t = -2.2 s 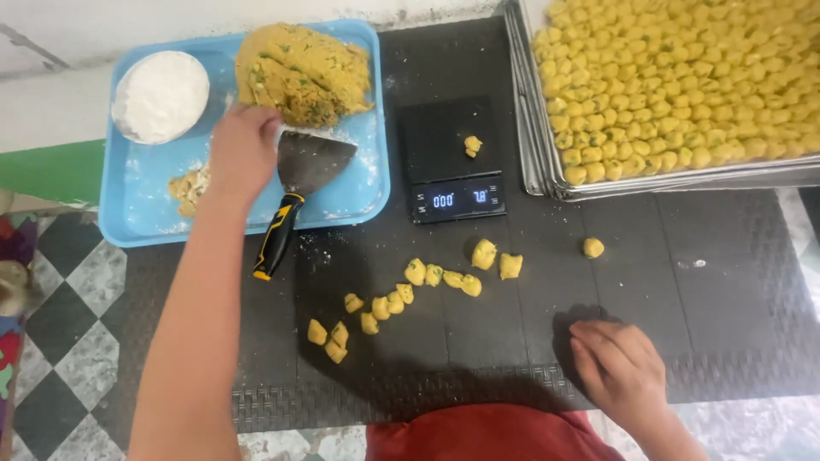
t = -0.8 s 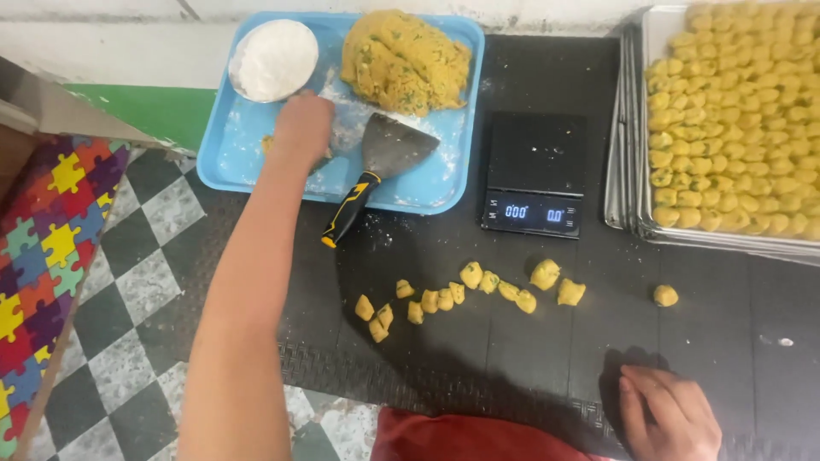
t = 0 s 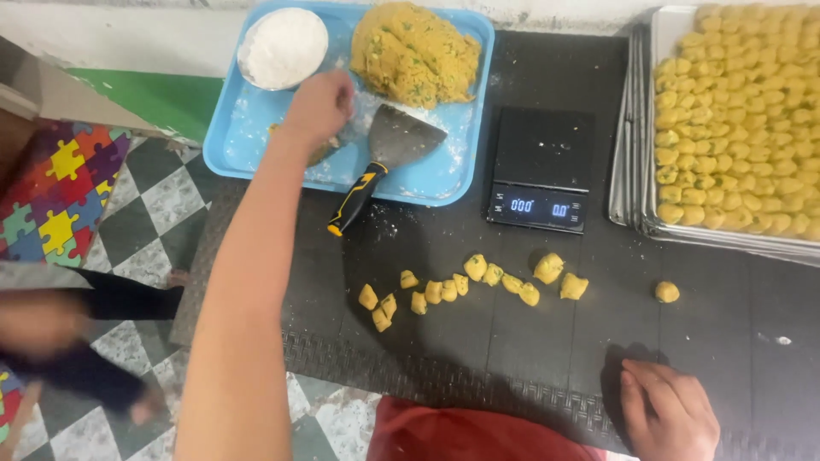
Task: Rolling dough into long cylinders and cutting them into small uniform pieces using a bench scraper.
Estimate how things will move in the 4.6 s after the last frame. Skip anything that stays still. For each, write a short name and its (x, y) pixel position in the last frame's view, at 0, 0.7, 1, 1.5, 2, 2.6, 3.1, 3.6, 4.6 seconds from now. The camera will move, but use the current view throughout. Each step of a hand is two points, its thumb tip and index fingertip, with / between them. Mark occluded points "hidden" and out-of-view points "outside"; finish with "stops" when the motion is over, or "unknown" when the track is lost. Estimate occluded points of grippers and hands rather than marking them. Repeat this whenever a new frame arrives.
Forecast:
small yellow dough piece: hidden hidden hidden (340, 113) (356, 99) (457, 151) (457, 129) hidden hidden
left hand: (332, 105)/(346, 105) (358, 107)/(367, 107) (341, 68)/(336, 72) (340, 74)/(357, 75) (370, 103)/(363, 93) (395, 141)/(421, 123) (452, 127)/(462, 117) (449, 141)/(443, 141) (398, 289)/(399, 284)
right hand: (632, 367)/(627, 365) (630, 365)/(627, 358) (626, 369)/(624, 362) (626, 365)/(620, 355) (577, 336)/(573, 317) (483, 113)/(474, 98) (495, 145)/(487, 111) (444, 159)/(451, 141) (547, 122)/(530, 101)

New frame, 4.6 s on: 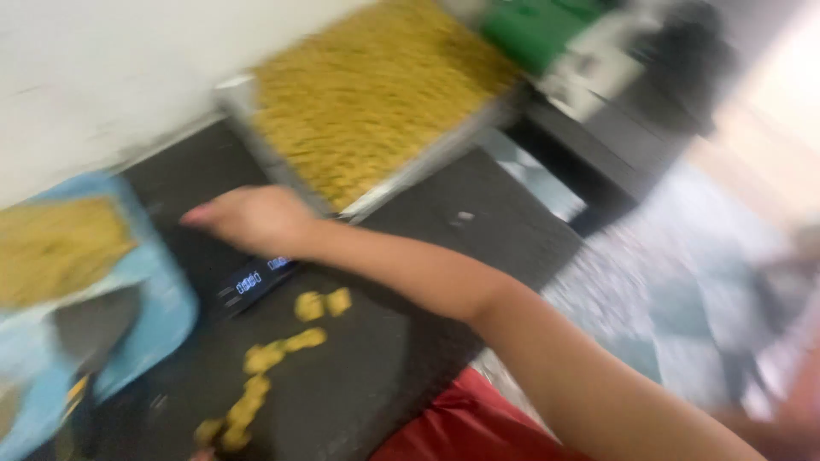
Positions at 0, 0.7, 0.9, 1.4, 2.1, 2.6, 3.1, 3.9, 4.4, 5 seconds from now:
small yellow dough piece: hidden (238, 230) (238, 230) (238, 230) (238, 230) (238, 230) (254, 266) (287, 339) (263, 294) (237, 248)
small yellow dough piece: outside outside outside outside outside outside outside outside outside (180, 441)
left hand: (223, 448)/(221, 442) outside outside (238, 405)/(242, 386) (292, 409)/(283, 391) outside (234, 451)/(230, 427) (221, 450)/(221, 424) outside (176, 455)/(177, 425)
right hand: (210, 222)/(186, 217) (248, 264)/(259, 255) (224, 316)/(222, 307) (263, 393)/(243, 389) (282, 424)/(266, 415) (251, 225)/(230, 214) (275, 336)/(259, 334) (294, 369)/(284, 368) (242, 197)/(281, 215) (271, 339)/(240, 331)

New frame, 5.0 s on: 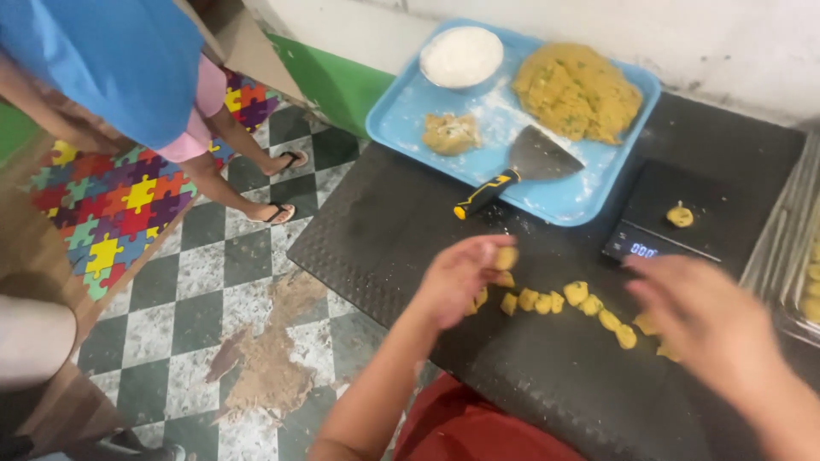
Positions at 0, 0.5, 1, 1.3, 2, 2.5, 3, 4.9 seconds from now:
small yellow dough piece: (505, 257) hidden hidden hidden (466, 280) hidden hidden (664, 200)
left hand: (503, 262)/(516, 249) (578, 310)/(586, 308) (584, 332)/(580, 332) (585, 334)/(589, 330) (468, 279)/(475, 264) (438, 235)/(462, 245) (459, 312)/(469, 301) (522, 306)/(532, 289)
right hand: (638, 297)/(634, 266) (579, 331)/(582, 291) (583, 348)/(583, 318) (599, 347)/(595, 335) (776, 291)/(754, 273) (739, 249)/(729, 228) (662, 189)/(668, 192) (740, 365)/(736, 346)

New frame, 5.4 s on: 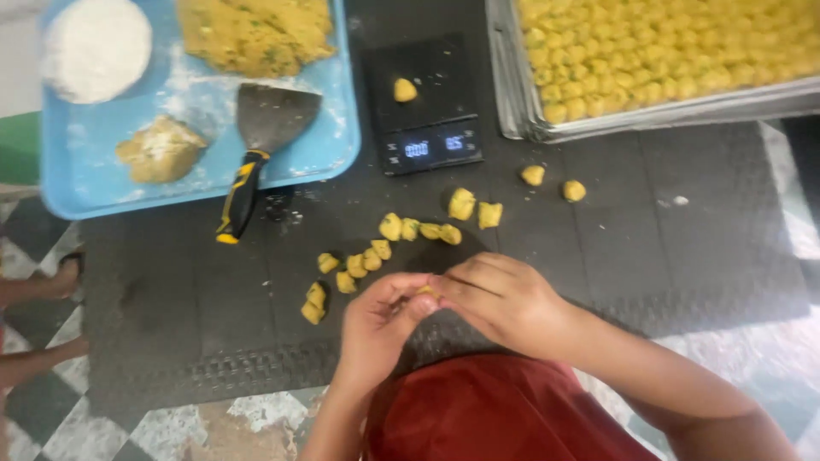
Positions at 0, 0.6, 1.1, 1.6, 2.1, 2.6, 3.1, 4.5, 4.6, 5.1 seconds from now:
small yellow dough piece: (311, 312) (311, 312) (311, 312) (311, 312) (311, 312) (301, 314) (403, 88) (421, 112) (419, 111) (409, 106)
thin yellow dough scrap: (424, 291) (386, 289) (290, 322) (267, 315) hidden hidden hidden (348, 305) (348, 309) (395, 296)
left hand: (432, 299)/(434, 283) (385, 304)/(387, 289) (297, 329)/(292, 312) (269, 320)/(267, 305) (289, 327)/(293, 304) (307, 322)/(303, 304) (402, 95)/(404, 79) (355, 310)/(352, 300) (352, 316)/(349, 303) (399, 304)/(395, 292)
right hand: (441, 303)/(434, 284) (435, 242)/(418, 238) (403, 85)/(404, 79) (400, 51)/(416, 52) (399, 106)/(405, 99) (568, 243)/(550, 228) (617, 170)/(611, 156) (422, 94)/(422, 97) (409, 107)/(416, 94) (401, 305)/(399, 286)

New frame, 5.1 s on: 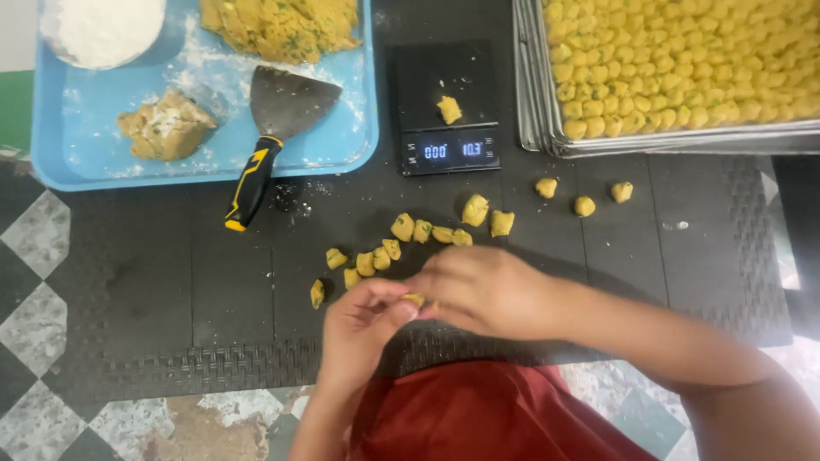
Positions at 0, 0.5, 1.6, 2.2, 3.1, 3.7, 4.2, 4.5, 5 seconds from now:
small yellow dough piece: (316, 293) (316, 293) (318, 268) (438, 89) (431, 92) stops
left hand: (413, 308)/(409, 295) (416, 312)/(421, 306) (323, 280)/(320, 265) (420, 97)/(446, 70) (447, 305)/(442, 279) (428, 194)/(431, 189) (408, 201)/(405, 198) (333, 273)/(341, 255) (285, 311)/(283, 302)
right hand: (422, 309)/(422, 290) (422, 322)/(407, 299) (496, 123)/(493, 132) (561, 310)/(539, 339) (456, 310)/(447, 295) (519, 220)/(513, 206) (460, 96)/(464, 92) (446, 72)/(434, 53) (428, 73)/(441, 75)

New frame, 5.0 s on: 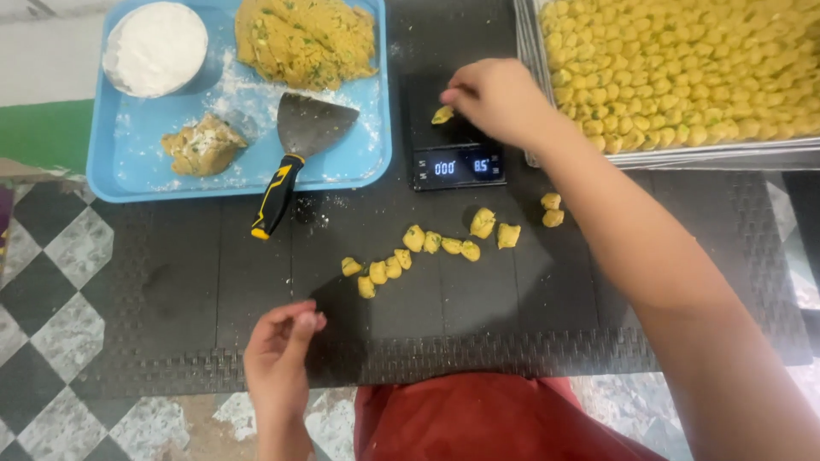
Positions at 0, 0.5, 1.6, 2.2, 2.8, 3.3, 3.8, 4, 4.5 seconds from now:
small yellow dough piece: (442, 115) (415, 215) hidden (460, 106) (573, 161) (654, 215) hidden hidden hidden
left hand: (307, 316)/(305, 308) (356, 289)/(352, 267) (287, 296)/(281, 293) (280, 298)/(275, 283) (271, 298)/(269, 289) (249, 280)/(252, 274) (254, 287)/(251, 281) (266, 286)/(265, 284) (277, 290)/(276, 284)
right hand: (443, 98)/(455, 99) (401, 238)/(396, 216) (471, 81)/(481, 118) (492, 100)/(481, 83) (549, 174)/(557, 160) (636, 227)/(644, 183) (620, 107)/(621, 95) (585, 1)/outside outside

